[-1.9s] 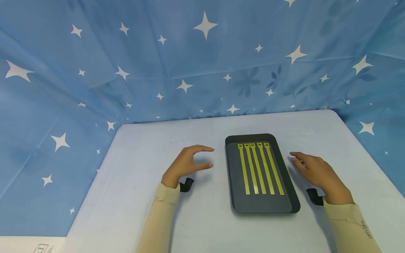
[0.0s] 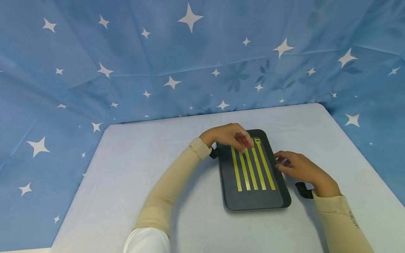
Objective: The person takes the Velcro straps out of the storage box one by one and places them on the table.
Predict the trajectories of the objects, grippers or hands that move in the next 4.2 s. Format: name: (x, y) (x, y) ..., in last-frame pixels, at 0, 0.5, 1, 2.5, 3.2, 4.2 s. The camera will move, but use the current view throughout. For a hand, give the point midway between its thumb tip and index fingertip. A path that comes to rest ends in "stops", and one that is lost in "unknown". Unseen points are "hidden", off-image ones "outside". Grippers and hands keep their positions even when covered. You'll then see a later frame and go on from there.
left hand: (251, 150) (262, 152) (267, 154) (269, 162) (270, 163) (270, 159)

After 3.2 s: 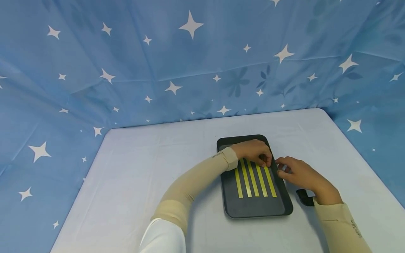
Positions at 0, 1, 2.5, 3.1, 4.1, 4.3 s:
yellow Velcro strap: (266, 169) (268, 169) (224, 150) (206, 168) (203, 178) (204, 179)
left hand: (271, 168) (271, 163) (230, 148) (212, 161) (209, 172) (210, 171)

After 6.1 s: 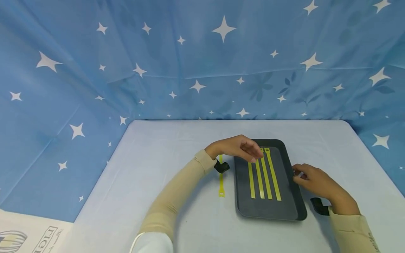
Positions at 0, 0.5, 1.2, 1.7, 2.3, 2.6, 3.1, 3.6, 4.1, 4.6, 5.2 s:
yellow Velcro strap: (273, 173) (273, 173) (273, 173) (273, 173) (275, 174) (278, 175) (277, 173) (283, 167) (286, 163) (284, 155) (259, 142)
left hand: (261, 160) (270, 157) (278, 163) (280, 164) (278, 166) (280, 166) (282, 166) (289, 164) (288, 161) (280, 152) (259, 148)

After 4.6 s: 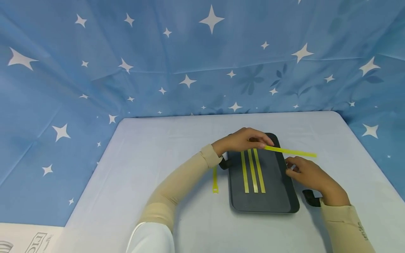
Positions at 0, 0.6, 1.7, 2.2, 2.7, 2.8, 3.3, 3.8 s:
yellow Velcro strap: (277, 150) (251, 138) (204, 157) (200, 164) (200, 169) (200, 169) (205, 173) (205, 173)
left hand: (272, 147) (252, 143) (211, 157) (207, 163) (207, 166) (207, 166) (204, 162) (217, 153)

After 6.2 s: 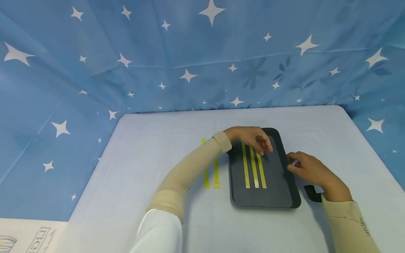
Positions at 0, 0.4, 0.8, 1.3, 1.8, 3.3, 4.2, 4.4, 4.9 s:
yellow Velcro strap: (260, 162) (260, 162) (262, 162) (263, 162) (266, 158) (230, 138) (193, 157) (193, 161) (192, 164)
left hand: (271, 153) (266, 155) (267, 155) (266, 156) (270, 154) (235, 142) (199, 156) (199, 159) (197, 165)

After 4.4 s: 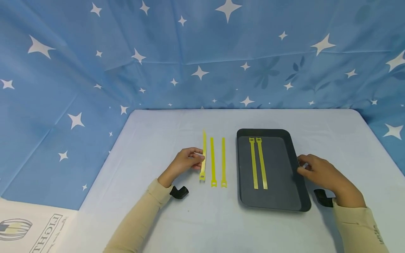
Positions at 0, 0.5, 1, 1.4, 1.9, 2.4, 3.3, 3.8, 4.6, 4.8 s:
left hand: (207, 157) (205, 163) (209, 154) (219, 155) (232, 151) (241, 149) (260, 152) (266, 154) (267, 157) (266, 158)

